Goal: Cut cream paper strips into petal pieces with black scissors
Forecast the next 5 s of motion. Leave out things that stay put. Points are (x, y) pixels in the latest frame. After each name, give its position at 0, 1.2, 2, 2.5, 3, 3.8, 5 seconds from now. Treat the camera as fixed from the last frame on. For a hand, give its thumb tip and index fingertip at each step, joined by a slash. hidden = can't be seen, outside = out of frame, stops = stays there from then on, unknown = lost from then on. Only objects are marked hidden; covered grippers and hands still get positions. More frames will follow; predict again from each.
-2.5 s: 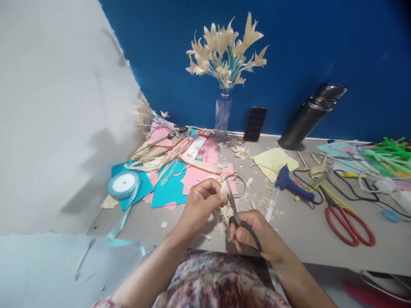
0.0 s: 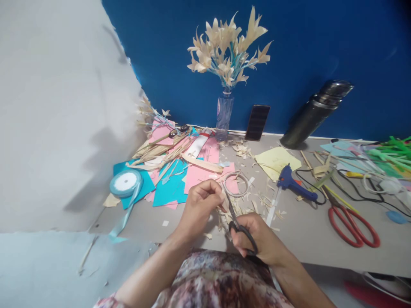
black-handled scissors: (236, 222) (255, 202) (288, 231) (279, 192) (262, 165) (285, 148) (292, 144)
pointed cream petal piece: (224, 199) (230, 205) (253, 224) (257, 202) (249, 181) (241, 166) (246, 156)
left hand: (225, 196)/(221, 200) (226, 196)/(227, 209) (260, 240)/(249, 231) (258, 203)/(248, 199) (252, 181)/(246, 175) (243, 168)/(236, 166) (247, 147)/(244, 149)
right hand: (228, 243)/(242, 249) (231, 212)/(237, 207) (254, 231)/(260, 227) (258, 205)/(258, 195) (249, 180)/(250, 176) (272, 158)/(269, 159) (280, 149)/(277, 160)

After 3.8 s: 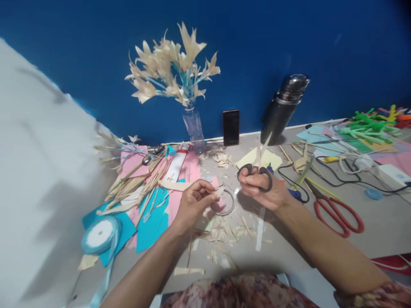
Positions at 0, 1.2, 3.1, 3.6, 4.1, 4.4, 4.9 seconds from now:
black-handled scissors: (257, 167) (268, 154) hidden (239, 173) (229, 187) (217, 196) (221, 198)
pointed cream petal piece: (218, 192) (223, 176) hidden hidden hidden hidden hidden
wide cream strip: (175, 186) (175, 186) (175, 186) (175, 186) (189, 190) (160, 189) (199, 192)
left hand: (220, 195)/(213, 192) (221, 168)/(221, 168) (197, 201)/(196, 208) (201, 214)/(208, 212) (182, 191)/(188, 188) (168, 184)/(172, 181) (205, 191)/(202, 194)
right hand: (245, 181)/(244, 180) (252, 167)/(253, 177) unknown

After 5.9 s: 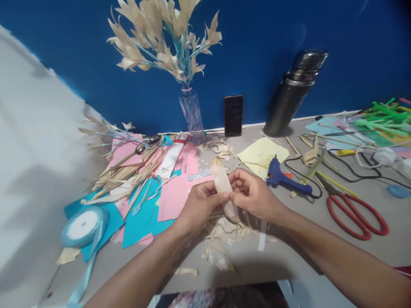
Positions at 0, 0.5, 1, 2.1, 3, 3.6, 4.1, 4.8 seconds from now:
wide cream strip: (224, 188) (228, 199) (164, 162) (181, 162) stops
narrow cream strip: hidden hidden (243, 180) (233, 180) (243, 172) (229, 186) (229, 197) (234, 196)
left hand: (234, 196)/(232, 194) (237, 220)/(230, 219) (159, 158)/(145, 151) (234, 193)/(222, 195) (215, 182)/(224, 183) (228, 186)/(223, 186) (233, 194)/(230, 197) (227, 190)/(222, 196)
right hand: (228, 197)/(228, 188) (236, 187)/(232, 179) (243, 169)/(246, 175) (233, 174)/(240, 185) (241, 168)/(246, 177) (222, 198)/(226, 195) (227, 204)/(234, 212) (230, 201)/(238, 205)

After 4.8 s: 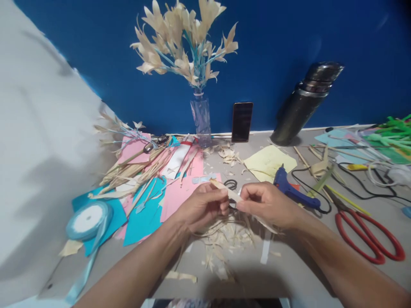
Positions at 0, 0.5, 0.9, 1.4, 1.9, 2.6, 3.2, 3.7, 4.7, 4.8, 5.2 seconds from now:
black-handled scissors: (229, 187) (227, 195) (220, 196) (222, 193) (232, 187) (226, 198) (227, 204) (242, 193) (213, 204) (214, 194) (220, 191)
narrow cream strip: (240, 202) (214, 194) (187, 197) (179, 200) (177, 194) (178, 202) (188, 206) (209, 213) (208, 215) (211, 206) (205, 203)
left hand: (234, 195)/(228, 201) (215, 175)/(213, 177) (198, 181)/(198, 179) (195, 181)/(191, 188) (189, 176)/(187, 185) (189, 181)/(184, 191) (201, 190)/(197, 199) (221, 210)/(214, 217) (212, 210)/(210, 215) (217, 202)/(214, 210) (218, 193)/(212, 201)
right hand: (236, 207)/(244, 212) (234, 193)/(230, 190) (232, 200)/(225, 191) (232, 196)/(229, 193) (233, 191)/(227, 199) (223, 223)/(229, 214) (222, 224)/(240, 222) (224, 216)/(227, 207) (222, 225)/(216, 218) (225, 210)/(220, 205) (233, 197)/(229, 197)

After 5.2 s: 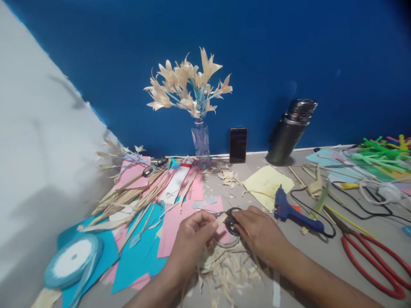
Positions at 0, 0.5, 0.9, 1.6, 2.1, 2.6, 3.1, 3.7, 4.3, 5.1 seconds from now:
narrow cream strip: (209, 233) (223, 240) (226, 257) (226, 260) (224, 254) (222, 252) (224, 254) (223, 253) (224, 249) (224, 253)
left hand: (222, 221)/(216, 230) (232, 234)/(225, 241) (239, 251)/(232, 255) (239, 254)/(230, 259) (236, 248)/(229, 253) (234, 246)/(226, 251) (236, 251)/(229, 254) (233, 246)/(228, 251) (233, 245)/(227, 251) (230, 249)/(225, 254)
right hand: (236, 223)/(232, 223) (228, 243)/(229, 225) (233, 251)/(239, 242) (237, 252)/(242, 246) (235, 253)/(239, 242) (235, 245)/(235, 236) (232, 250)/(235, 241) (237, 246)/(237, 240) (245, 241)/(235, 237) (246, 244)/(243, 238)

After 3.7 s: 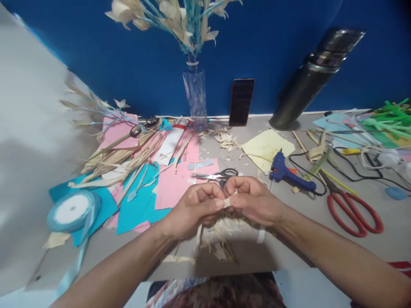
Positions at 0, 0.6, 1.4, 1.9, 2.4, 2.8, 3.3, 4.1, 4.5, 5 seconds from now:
black-handled scissors: (216, 177) (216, 177) (216, 177) (216, 177) (219, 180) (221, 176) (227, 185) (228, 189) (225, 192) (238, 174)
narrow cream strip: (215, 207) (217, 204) (217, 207) (210, 198) (194, 191) (193, 185) (188, 186) (193, 189) (160, 171) (160, 172)
short rectangular cream piece: hidden hidden hidden hidden hidden hidden hidden hidden (193, 178) (196, 169)
left hand: (226, 201)/(221, 205) (226, 200)/(219, 205) (223, 204)/(218, 208) (219, 193)/(213, 199) (202, 175)/(196, 180) (198, 170)/(195, 174) (196, 167)/(193, 172) (203, 173)/(199, 178) (190, 163)/(197, 173) (202, 172)/(196, 181)
right hand: (230, 201)/(231, 196) (240, 196)/(228, 194) (241, 200)/(238, 195) (230, 193)/(231, 198) (227, 186)/(225, 178) (233, 178)/(230, 175) (223, 201)/(232, 195) (221, 202)/(243, 200) (222, 200)/(241, 203) (224, 189)/(227, 182)

